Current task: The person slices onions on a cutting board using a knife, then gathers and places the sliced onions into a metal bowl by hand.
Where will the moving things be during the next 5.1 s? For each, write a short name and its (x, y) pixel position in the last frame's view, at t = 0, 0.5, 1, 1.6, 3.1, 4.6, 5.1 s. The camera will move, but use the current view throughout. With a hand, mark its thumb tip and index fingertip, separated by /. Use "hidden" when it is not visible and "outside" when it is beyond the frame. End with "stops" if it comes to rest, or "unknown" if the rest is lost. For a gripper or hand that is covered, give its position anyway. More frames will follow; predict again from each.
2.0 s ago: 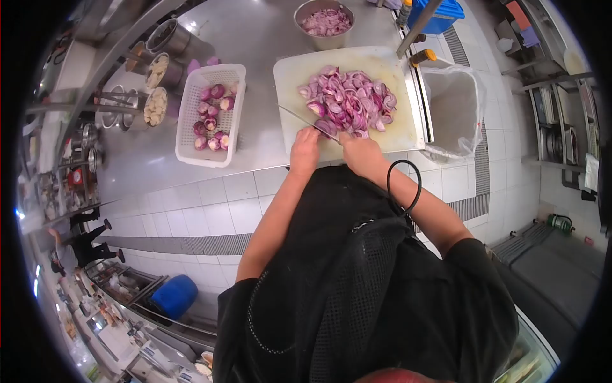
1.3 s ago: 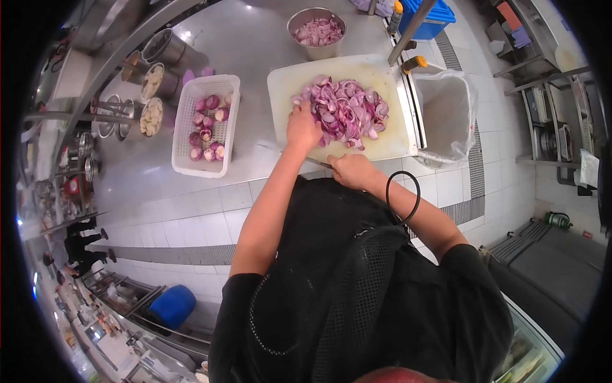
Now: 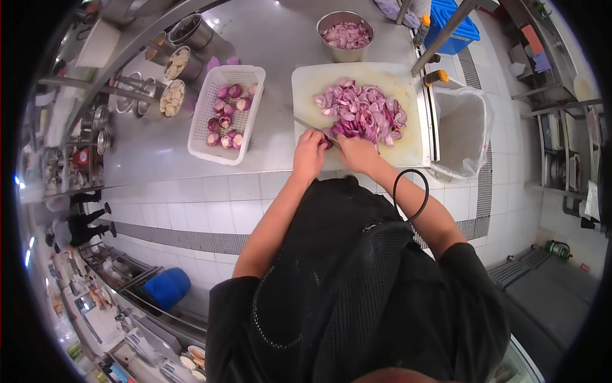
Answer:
peeled red onion: hidden hidden hidden hidden (227, 115) (314, 136) (321, 144)
left hand: (325, 145)/(324, 140) (321, 152)/(326, 147) (325, 150)/(329, 146) (325, 148)/(327, 144) (236, 116)/(227, 113) (314, 143)/(314, 135) (320, 151)/(321, 144)
right hand: (346, 151)/(345, 145) (353, 156)/(355, 149) (358, 160)/(356, 154) (356, 159)/(353, 154) (358, 157)/(361, 151) (345, 155)/(345, 148) (348, 154)/(346, 147)

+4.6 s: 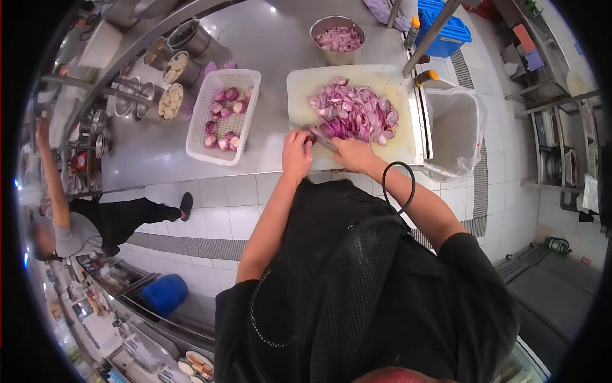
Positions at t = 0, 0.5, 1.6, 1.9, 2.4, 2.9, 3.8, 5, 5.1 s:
yellow-handled kitchen knife: (322, 140) (321, 137) (321, 137) (316, 134) (312, 133) (319, 138) (319, 152) (319, 137) (319, 135)
peeled red onion: (309, 136) (315, 143) (320, 147) (320, 143) (320, 142) (319, 142) hidden hidden hidden
red onion half: hidden (313, 121) (313, 121) (313, 121) (313, 121) (313, 121) (316, 108) (318, 140) (316, 139)
left hand: (309, 143)/(309, 135) (315, 151)/(315, 143) (315, 155)/(320, 148) (315, 152)/(320, 145) (316, 154)/(320, 145) (315, 153)/(320, 141) (319, 114)/(314, 107) (315, 148)/(316, 143) (314, 148)/(316, 144)
right hand: (339, 154)/(339, 147) (342, 152)/(340, 146) (345, 159)/(348, 150) (342, 151)/(344, 145) (339, 152)/(340, 143) (341, 156)/(339, 146) (340, 167)/(343, 160) (337, 155)/(339, 148) (339, 155)/(341, 147)

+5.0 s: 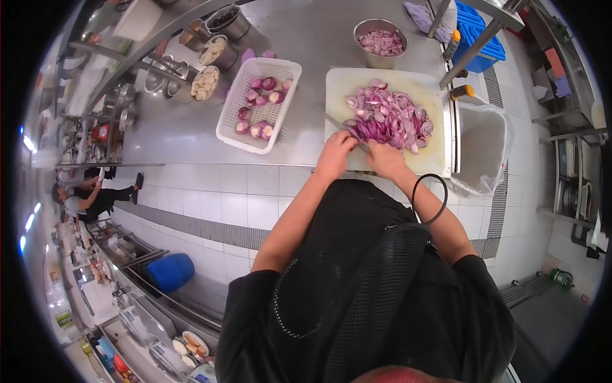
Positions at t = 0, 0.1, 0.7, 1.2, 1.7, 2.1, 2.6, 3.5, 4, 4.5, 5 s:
yellow-handled kitchen knife: (354, 137) (354, 135) (353, 135) (354, 140) (353, 144) (367, 137) (473, 172) (457, 119) (465, 156) stops
metal bowl of sliced onions: (381, 42) (381, 42) (381, 42) (381, 42) (381, 42) (381, 42) (381, 42) (331, 86) (345, 205) (374, 191) (372, 188)
pile of sliced red onions: (389, 118) (389, 118) (389, 118) (389, 118) (389, 118) (395, 112) (395, 120) (395, 120) (386, 117) (381, 120) (376, 119)
left hand: (349, 147)/(351, 143) (348, 148)/(351, 143) (347, 148)/(353, 145) (349, 147)/(352, 144) (347, 149)/(350, 145) (382, 155)/(385, 133) (370, 58)/(354, 54) (322, 116)/(321, 104) (337, 222)/(336, 212) (373, 204)/(375, 191) (365, 203)/(361, 190)
right hand: (370, 157)/(372, 150) (372, 157)/(374, 150) (376, 157)/(375, 148) (377, 159)/(376, 154) (377, 163)/(377, 157) (394, 157)/(399, 139) (482, 200)/(485, 200) (441, 141)/(451, 120) (396, 138)/(401, 122) (382, 199)/(383, 187) (373, 137)/(377, 122)

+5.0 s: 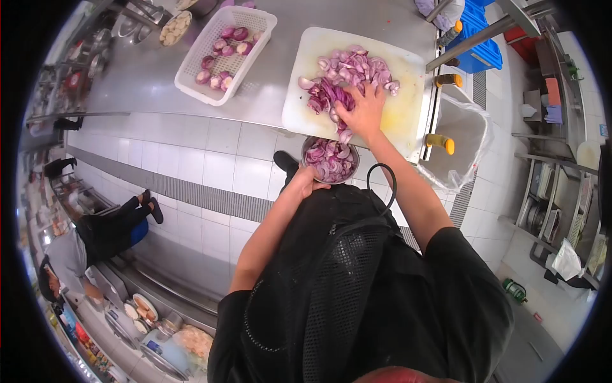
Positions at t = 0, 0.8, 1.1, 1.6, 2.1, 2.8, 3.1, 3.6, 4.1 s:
metal bowl of sliced onions: (330, 159) (332, 159) (334, 158) (325, 159) (316, 155) (313, 161) (303, 161) (314, 160) (315, 160)
pile of sliced red onions: (346, 84) (345, 80) (339, 81) (332, 88) (329, 74) (337, 65) (338, 65) (343, 93) (310, 156)
left hand: (319, 174)/(318, 159) (320, 176)/(313, 157) (322, 173)/(315, 155) (321, 171)/(315, 154) (308, 172)/(298, 155) (307, 176)/(304, 158) (296, 180)/(295, 164) (305, 174)/(303, 154) (310, 178)/(311, 163)
right hand: (339, 104)/(347, 88) (368, 80)/(384, 62) (359, 90)/(364, 80) (325, 172)/(324, 156) (305, 98)/(310, 84) (322, 152)/(317, 133) (332, 61)/(350, 38) (334, 100)/(336, 89) (316, 181)/(304, 171)

